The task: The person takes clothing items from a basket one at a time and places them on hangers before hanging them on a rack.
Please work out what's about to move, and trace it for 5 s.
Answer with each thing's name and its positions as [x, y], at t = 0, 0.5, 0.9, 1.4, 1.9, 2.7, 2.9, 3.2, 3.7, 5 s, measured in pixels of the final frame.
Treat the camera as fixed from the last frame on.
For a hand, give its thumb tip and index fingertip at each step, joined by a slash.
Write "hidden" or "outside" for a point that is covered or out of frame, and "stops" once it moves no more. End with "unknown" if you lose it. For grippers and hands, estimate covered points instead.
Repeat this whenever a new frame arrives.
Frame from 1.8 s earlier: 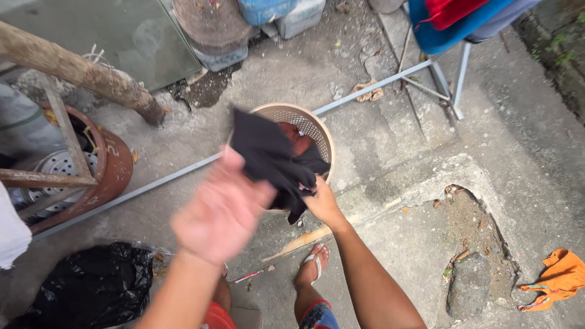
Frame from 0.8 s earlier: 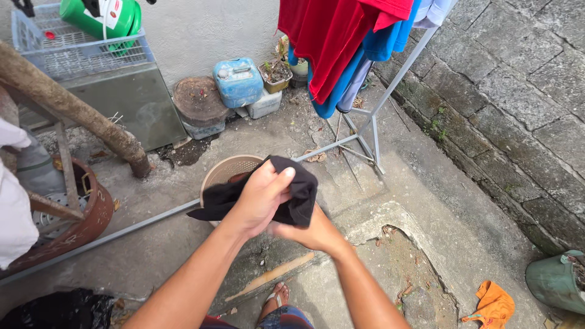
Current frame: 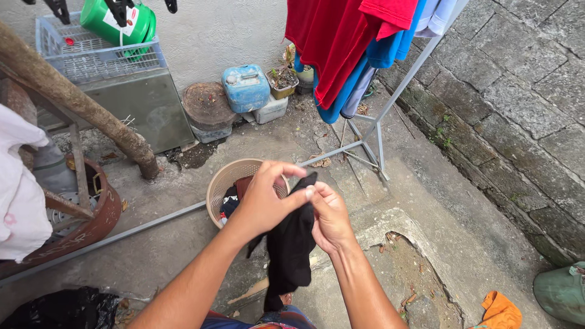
black T-shirt: [291, 238] [309, 208] [268, 196] [270, 205] [342, 134] [309, 178] [357, 149] [373, 151] [320, 179] [319, 226]
left hand: [307, 195]/[300, 171] [286, 181]/[287, 180] [176, 144]/[173, 141] [286, 195]/[293, 193] [307, 123]/[318, 122] [337, 125]/[328, 92] [311, 178]/[306, 148] [281, 163]/[281, 162] [303, 129]/[329, 145] [311, 173]/[318, 176]
right hand: [309, 191]/[306, 187] [334, 183]/[323, 179] [344, 201]/[340, 192] [239, 214]/[229, 220] [442, 75]/[416, 83] [338, 137]/[332, 130] [406, 133]/[381, 116] [418, 155]/[391, 127] [361, 208]/[362, 198] [355, 168]/[359, 163]

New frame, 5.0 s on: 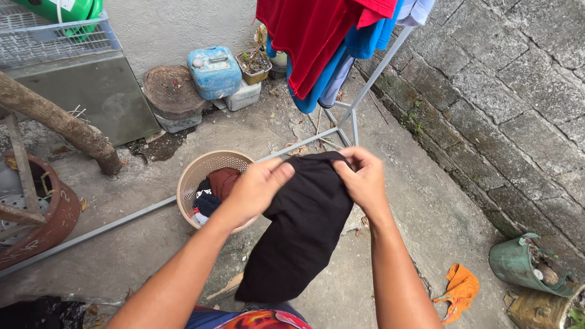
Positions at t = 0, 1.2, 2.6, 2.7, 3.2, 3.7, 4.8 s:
black T-shirt: [300, 224] [272, 186] [252, 180] [230, 170] [241, 195] [310, 188] [129, 201]
left hand: [291, 172]/[298, 174] [220, 154]/[242, 157] [258, 193]/[263, 175] [223, 176]/[228, 162] [114, 137]/[97, 122] [279, 180]/[289, 174] outside
right hand: [334, 163]/[338, 157] [297, 173]/[312, 156] [262, 216]/[263, 202] [272, 212]/[275, 198] [319, 167]/[317, 168] [274, 214]/[266, 147] [211, 147]/[219, 145]

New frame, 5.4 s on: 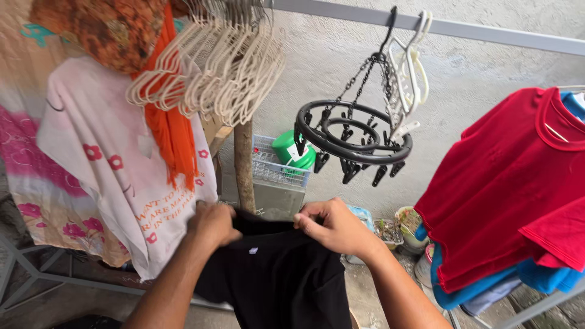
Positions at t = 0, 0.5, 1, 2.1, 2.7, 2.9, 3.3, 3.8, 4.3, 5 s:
black T-shirt: [274, 279] [195, 215] [237, 227] [274, 281] [305, 309] [328, 322] outside [393, 324] outside outside
white wire hanger: hidden [269, 66] [318, 71] [344, 313] outside outside outside [455, 249] [444, 271] [509, 252]
left hand: [235, 236]/[229, 220] [242, 165]/[237, 150] [247, 172]/[244, 152] [281, 230]/[289, 225] [300, 250]/[307, 242] [343, 282]/[353, 273] [402, 277]/[408, 263] [386, 237]/[391, 224] [382, 266]/[390, 252] [393, 197]/[388, 182]
right hand: [299, 220]/[304, 230] [272, 70]/[274, 79] [309, 71]/[311, 76] outside outside outside outside outside outside/[524, 326] outside/[555, 322]

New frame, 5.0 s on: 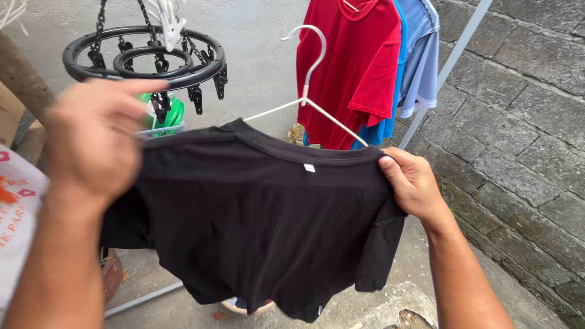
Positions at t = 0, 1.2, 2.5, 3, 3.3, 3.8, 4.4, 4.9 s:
black T-shirt: [265, 219] [295, 216] [335, 121] [339, 79] [335, 83] stops
reddish-brown ribbed shirt: [259, 245] [259, 245] [259, 245] [259, 245] [259, 245] [259, 245] [267, 265] [264, 243]
white wire hanger: [304, 114] [330, 99] outside outside hidden hidden hidden hidden
left hand: [152, 104]/[152, 91] [254, 128]/[246, 120] [292, 106]/[292, 78] [267, 134]/[273, 118] [255, 176]/[260, 162] [245, 262]/[250, 256] [277, 300]/[275, 294] [260, 278]/[266, 274]
right hand: [383, 159]/[371, 158] [387, 152]/[388, 141] outside [368, 20]/outside [322, 125]/[322, 97] [276, 234]/[269, 220] [288, 293]/[286, 286] [273, 289]/[281, 263]

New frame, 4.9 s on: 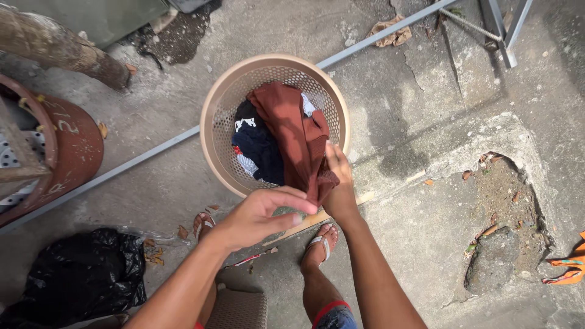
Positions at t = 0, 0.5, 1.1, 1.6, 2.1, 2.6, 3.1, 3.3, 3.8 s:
reddish-brown ribbed shirt: [297, 142] [227, 239] hidden hidden hidden hidden hidden hidden hidden
left hand: [298, 219]/[310, 207] [23, 211]/outside unknown
right hand: [313, 186]/[326, 148] [353, 187]/[348, 160] unknown

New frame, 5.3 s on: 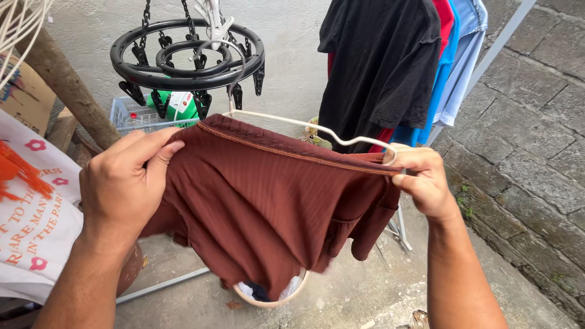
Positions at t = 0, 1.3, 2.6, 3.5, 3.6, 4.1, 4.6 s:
reddish-brown ribbed shirt: [270, 206] [314, 203] [363, 66] [345, 160] [345, 160] hidden hidden
white wire hanger: [251, 121] [342, 115] outside hidden hidden hidden hidden
left hand: [178, 143]/[173, 128] [227, 148]/[208, 164] [252, 141]/[261, 127] [241, 284]/[247, 281] [248, 295]/[254, 293] [263, 305]/[269, 298] [258, 272]/[260, 276]
right hand: [395, 181]/[391, 178] [457, 120]/[432, 126] outside [278, 279]/[275, 270] [279, 296]/[276, 289] [278, 298]/[277, 295] [276, 306]/[271, 315]

